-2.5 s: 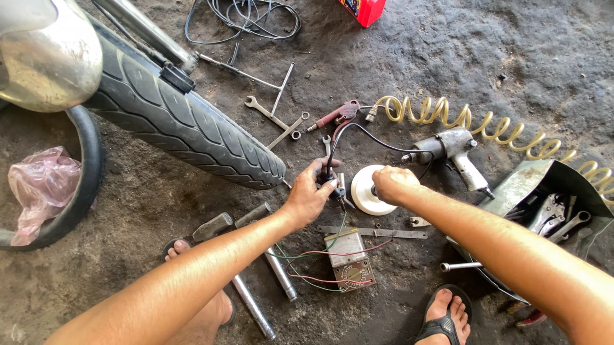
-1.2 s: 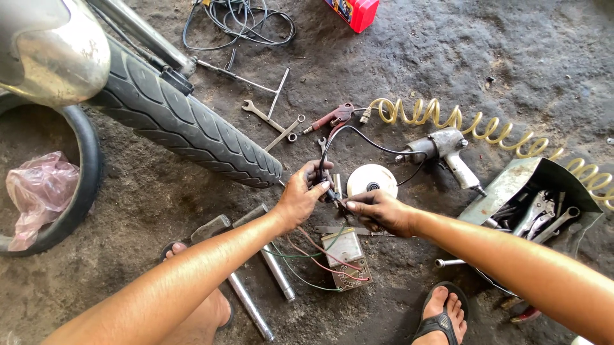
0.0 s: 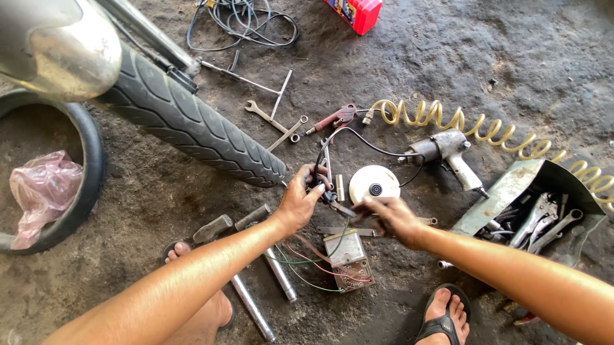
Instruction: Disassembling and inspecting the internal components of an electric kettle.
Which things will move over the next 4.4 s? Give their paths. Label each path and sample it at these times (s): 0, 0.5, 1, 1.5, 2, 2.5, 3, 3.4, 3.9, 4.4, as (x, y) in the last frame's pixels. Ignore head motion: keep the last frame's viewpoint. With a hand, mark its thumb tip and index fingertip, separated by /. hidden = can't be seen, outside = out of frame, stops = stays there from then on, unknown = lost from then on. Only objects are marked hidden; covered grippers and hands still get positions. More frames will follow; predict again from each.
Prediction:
red multimeter lead with probe: (317, 254) (359, 241) stops
right hand: (364, 203)/(352, 213) (385, 192)/(385, 190) (390, 189)/(392, 190) (385, 184)/(385, 183) (384, 185)/(384, 182) (380, 185)/(379, 183) (382, 188)/(382, 184) (382, 185)/(383, 184) (386, 186)/(386, 186) (380, 189)/(381, 188)

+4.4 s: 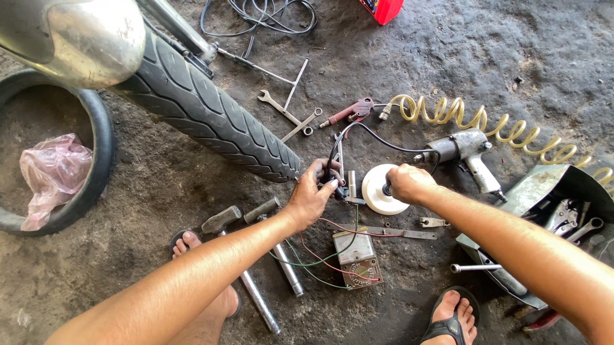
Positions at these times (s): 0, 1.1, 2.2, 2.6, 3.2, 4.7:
round white kettle base: (386, 190) (386, 190) (386, 190) (386, 190) (386, 196) (407, 325)
black power cord with plug: (330, 172) (328, 173) (328, 174) (328, 173) (321, 177) (435, 288)
red multimeter lead with probe: (366, 235) (366, 236) (365, 236) (365, 236) outside outside
green multimeter lead with probe: (339, 251) (337, 252) (337, 253) (338, 253) (325, 265) (285, 239)
left hand: (338, 181)/(340, 169) (336, 183)/(339, 171) (335, 183)/(338, 171) (334, 184)/(336, 171) (324, 187)/(328, 176) (389, 328)/(382, 313)
right hand: (392, 186)/(393, 185) (391, 187)/(391, 185) (397, 184)/(396, 183) (391, 190)/(399, 185) (387, 206)/(394, 194) (427, 334)/(436, 328)

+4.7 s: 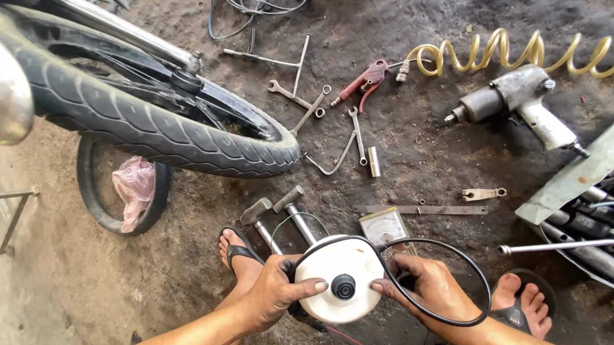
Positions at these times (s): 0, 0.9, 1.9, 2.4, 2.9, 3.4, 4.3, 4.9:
round white kettle base: (341, 281) (349, 281) (354, 277) (355, 275) (355, 273) (343, 270) (334, 251) (329, 238)
black power cord with plug: (379, 247) (383, 240) (384, 236) (387, 230) (387, 230) (386, 232) (374, 222) (365, 205)
red multimeter lead with probe: (343, 334) (343, 334) (343, 334) (343, 334) (343, 334) (343, 334) (343, 334) (339, 314)
left hand: (322, 284)/(331, 271) (328, 284)/(339, 271) (337, 284)/(345, 272) (338, 280)/(347, 269) (338, 282)/(346, 268) (326, 263)/(335, 257) (316, 250)/(320, 246) (314, 240)/(319, 235)
right hand: (372, 287)/(390, 282) (377, 278)/(383, 268) (382, 270)/(388, 273) (383, 267)/(383, 266) (385, 266)/(385, 263) (379, 271)/(378, 274) (391, 278)/(382, 276) (375, 265)/(364, 234)

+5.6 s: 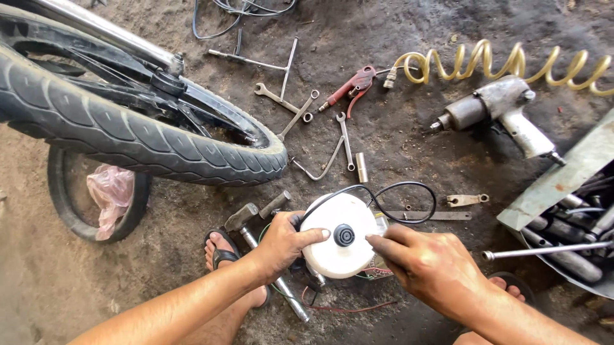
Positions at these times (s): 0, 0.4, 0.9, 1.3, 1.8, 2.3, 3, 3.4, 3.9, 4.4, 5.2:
right hand: (391, 260)/(369, 235) (380, 267)/(364, 237) (381, 261)/(362, 234) (377, 256)/(366, 241) (376, 256)/(370, 248) (380, 257)/(371, 246) (380, 263)/(372, 250) (382, 273)/(376, 259) (383, 271)/(380, 259) (383, 271)/(379, 263) (376, 268)/(375, 256)

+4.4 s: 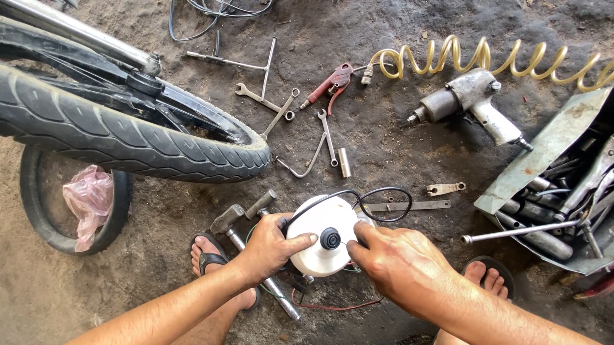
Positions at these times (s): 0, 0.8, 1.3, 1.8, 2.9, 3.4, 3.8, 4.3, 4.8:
round white kettle base: (325, 236) (327, 234) (326, 236) (327, 236) (325, 234) (327, 234) (328, 233) (328, 233) (321, 207)
black power cord with plug: (360, 198) (361, 196) (360, 199) (361, 198) (358, 197) (362, 197) (362, 196) (362, 195) (350, 165)
left hand: (315, 239)/(316, 230) (318, 236)/(319, 228) (317, 238)/(319, 229) (319, 237)/(319, 228) (315, 235)/(319, 228) (317, 236)/(321, 229) (317, 235)/(320, 228) (318, 233)/(321, 227) (309, 208)/(313, 205)
right hand: (370, 263)/(366, 255) (364, 261)/(361, 249) (367, 263)/(361, 253) (362, 263)/(355, 254) (369, 260)/(364, 249) (368, 263)/(364, 255) (368, 260)/(363, 251) (365, 255)/(363, 248) (342, 267)/(352, 254)

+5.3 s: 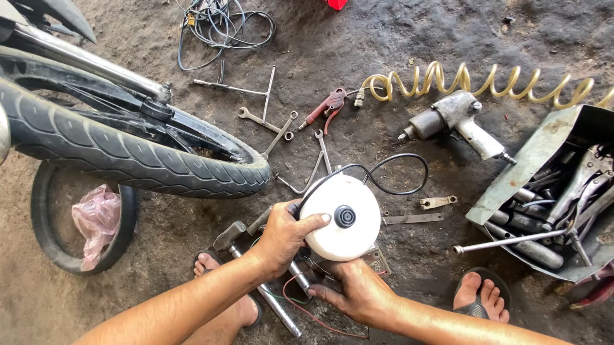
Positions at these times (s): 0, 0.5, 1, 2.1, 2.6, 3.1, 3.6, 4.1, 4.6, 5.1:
round white kettle base: (341, 218) (338, 212) (337, 215) (329, 228) stops
black power cord with plug: (368, 173) (363, 167) (362, 171) (357, 187) stops
red multimeter lead with probe: (321, 323) (323, 325) (322, 322) (336, 299) (335, 297) (338, 288) (339, 289) (348, 287) stops
left hand: (327, 217)/(331, 213) (323, 212)/(327, 206) (322, 215)/(327, 208) (318, 230)/(320, 224) stops
right hand: (311, 294)/(313, 276) (321, 287)/(324, 277) (319, 282)/(324, 266) (346, 248)/(349, 235) (348, 252)/(345, 233) (344, 252)/(342, 237) (344, 250)/(343, 237) (354, 249)/(351, 234) (356, 250)/(355, 236) (352, 245)/(352, 234)

